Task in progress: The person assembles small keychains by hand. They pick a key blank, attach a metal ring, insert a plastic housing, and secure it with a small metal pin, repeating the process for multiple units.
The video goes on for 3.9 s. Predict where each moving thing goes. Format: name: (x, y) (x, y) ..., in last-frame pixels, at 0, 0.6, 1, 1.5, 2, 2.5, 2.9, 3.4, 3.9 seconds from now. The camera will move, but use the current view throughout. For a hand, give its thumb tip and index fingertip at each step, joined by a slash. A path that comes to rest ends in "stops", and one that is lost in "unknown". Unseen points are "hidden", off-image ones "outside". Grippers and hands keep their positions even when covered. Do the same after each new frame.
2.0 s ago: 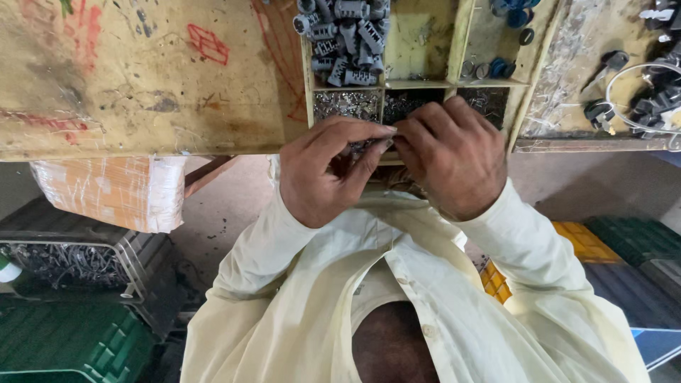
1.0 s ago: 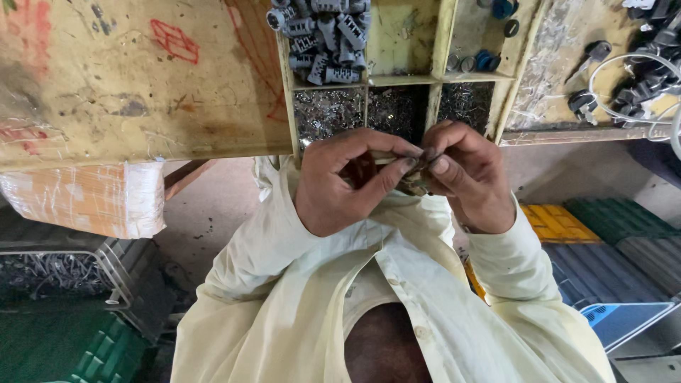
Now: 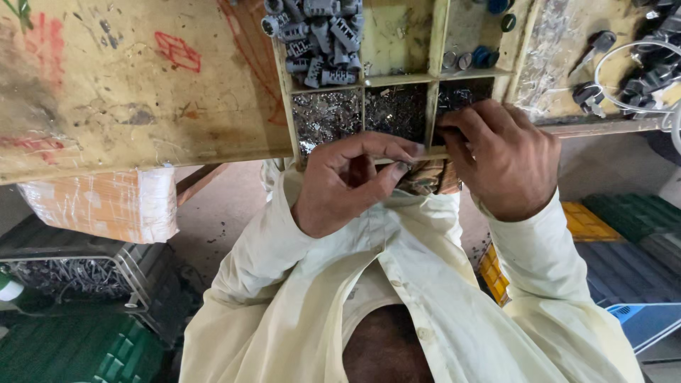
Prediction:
small metal lock insert: (410, 164) (429, 169) (418, 152) (413, 150) (343, 168) (305, 151) (365, 178) hidden hidden
grey slotted lock housing: hidden hidden hidden hidden hidden (318, 52) (388, 177) (378, 169) (408, 168)
left hand: (395, 173)/(404, 158) (410, 176)/(421, 164) (398, 157)/(414, 153) (392, 155)/(407, 152) (333, 187)/(329, 168) (297, 164)/(297, 151) (353, 187)/(354, 174) (374, 187)/(352, 165) (397, 186)/(394, 161)
right hand: (453, 125)/(460, 121) (453, 169)/(467, 159) (430, 156)/(445, 152) (421, 153)/(437, 151) (369, 182)/(357, 174) (341, 71)/(318, 64) (386, 174)/(396, 153) (395, 163)/(390, 154) (405, 175)/(423, 153)

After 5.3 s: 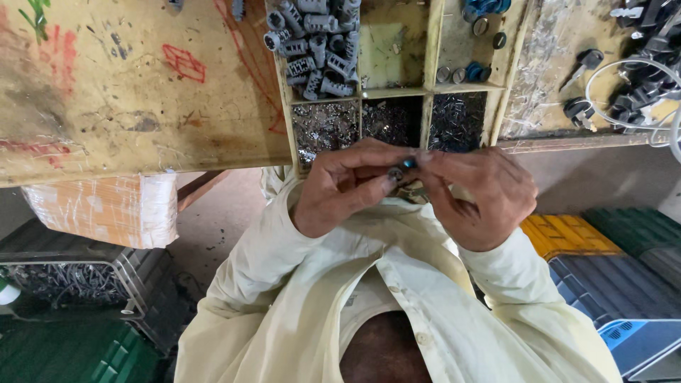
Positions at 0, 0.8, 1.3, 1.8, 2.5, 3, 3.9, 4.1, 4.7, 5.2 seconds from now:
grey slotted lock housing: (396, 173) (410, 207) (405, 188) (391, 194) (360, 188) hidden hidden hidden hidden hidden
blue lock cap: (409, 163) (416, 210) (411, 189) (396, 192) hidden hidden hidden hidden hidden hidden
black-headed keys on a ring: hidden hidden (566, 95) (448, 169) (374, 188) hidden hidden hidden hidden hidden
small metal lock insert: hidden hidden hidden hidden hidden hidden hidden (357, 154) (327, 170) (407, 172)
left hand: (383, 187)/(404, 160) (409, 224)/(417, 195) (402, 198)/(412, 175) (389, 200)/(399, 177) (337, 173)/(351, 161) (352, 184)/(348, 161) (351, 161)/(349, 149) (348, 165)/(348, 154) (318, 164)/(334, 164) (390, 181)/(396, 168)
right hand: (424, 161)/(435, 159) (425, 207)/(422, 199) (548, 113)/(583, 92) (447, 186)/(477, 159) (401, 218)/(418, 183) (462, 95)/(496, 35) (395, 166)/(399, 150) (398, 162)/(391, 145) (395, 160)/(399, 149) (422, 173)/(425, 168)

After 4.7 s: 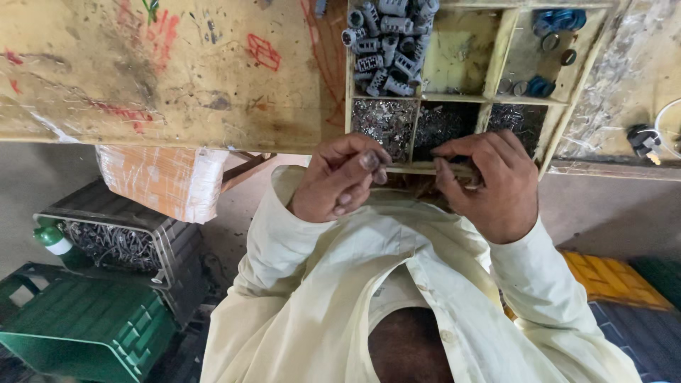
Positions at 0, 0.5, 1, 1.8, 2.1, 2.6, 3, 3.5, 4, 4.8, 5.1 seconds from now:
small metal lock insert: (379, 162) (455, 174) (452, 179) (446, 182) (451, 184) (446, 173) (465, 187) (475, 174) (467, 171) (401, 171) (447, 194)
grey slotted lock housing: hidden hidden hidden hidden hidden hidden hidden hidden hidden (426, 143) (466, 196)
left hand: (372, 155)/(387, 157) (439, 179)/(447, 167) (437, 180)/(449, 167) (431, 191)/(436, 175) (436, 191)/(441, 175) (435, 183)/(442, 169) (446, 195)/(456, 183) (457, 178)/(468, 179) (454, 177)/(463, 171) (393, 178)/(392, 167) (434, 201)/(437, 188)
right hand: (443, 162)/(450, 151) (469, 178)/(472, 173) (473, 180)/(467, 181) (500, 347)/(530, 332) (486, 308)/(514, 305) (502, 138)/(510, 130) (506, 158)/(516, 153) (482, 185)/(503, 181) (466, 180)/(486, 181) (433, 149)/(435, 126) (468, 198)/(474, 176)

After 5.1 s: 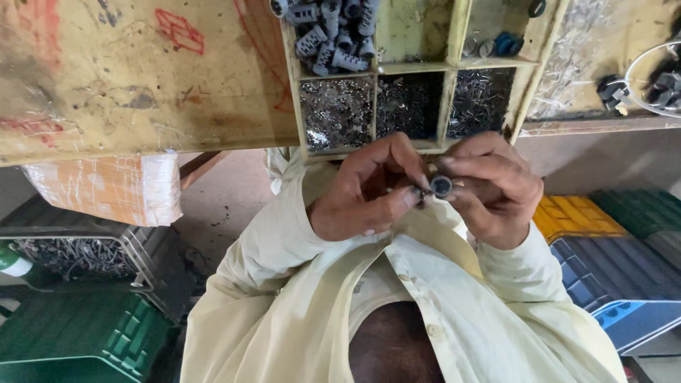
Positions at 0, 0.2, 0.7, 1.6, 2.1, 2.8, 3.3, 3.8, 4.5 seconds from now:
grey slotted lock housing: (441, 186) (430, 181) (414, 171) (447, 126) (438, 129) (426, 129) (431, 131) (425, 130) (408, 187)
left hand: (407, 201)/(409, 187) (408, 193)/(399, 182) (405, 188)/(390, 168) (495, 351)/(528, 350) (641, 357)/(600, 334) (679, 314)/outside (590, 364)/(582, 356) (633, 346)/(644, 332) (409, 205)/(416, 162)
right hand: (443, 188)/(448, 164) (440, 180)/(448, 167) (428, 166)/(430, 161) (432, 128)/(465, 125) (424, 132)/(450, 125) (420, 130)/(447, 129) (421, 131)/(445, 125) (418, 135)/(442, 131) (394, 195)/(420, 195)

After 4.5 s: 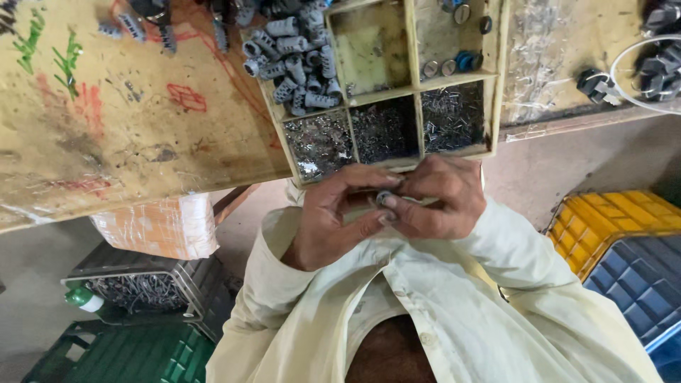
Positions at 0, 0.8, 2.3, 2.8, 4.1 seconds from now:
grey slotted lock housing: (385, 199) (400, 179) (419, 184) (393, 180) hidden
blue lock cap: hidden (465, 54) (426, 184) (396, 176) hidden
black-headed keys on a ring: hidden hidden (555, 101) (413, 158) (559, 69)
left hand: (386, 215)/(387, 175) (390, 201)/(393, 164) (436, 202)/(447, 178) (404, 193)/(412, 181) (360, 180)/(357, 157)
right hand: (379, 207)/(395, 205) (472, 75)/(482, 66) (591, 124)/(636, 89) (451, 195)/(475, 173) (604, 108)/(653, 83)

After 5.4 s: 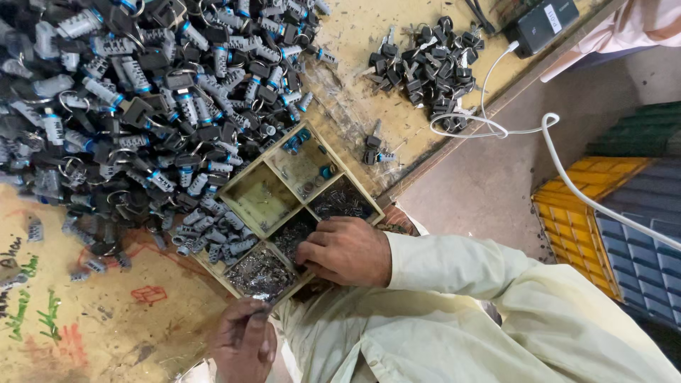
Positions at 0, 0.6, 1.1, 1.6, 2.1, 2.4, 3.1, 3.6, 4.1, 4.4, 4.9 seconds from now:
small metal lock insert: (263, 300) (282, 282) (304, 261) (308, 271) (304, 271) (297, 273) (293, 274) (287, 280) (281, 284) (281, 283) (282, 290)
left hand: (262, 309)/(261, 299) (280, 289)/(270, 279) (295, 274)/(299, 262) (298, 282)/(301, 270) (294, 282)/(293, 269) (294, 284)/(295, 271) (291, 284)/(290, 275) (284, 290)/(287, 281) (278, 299)/(278, 291) (281, 300)/(278, 291) (286, 301)/(283, 291)
right hand: (311, 271)/(304, 260) (317, 277)/(311, 266) (320, 259)/(315, 252) (322, 270)/(319, 263) (315, 269)/(312, 258) (309, 248)/(309, 244) (311, 284)/(313, 273) (308, 291)/(313, 281) (303, 295)/(298, 285) (304, 293)/(286, 288) (300, 293)/(287, 290)

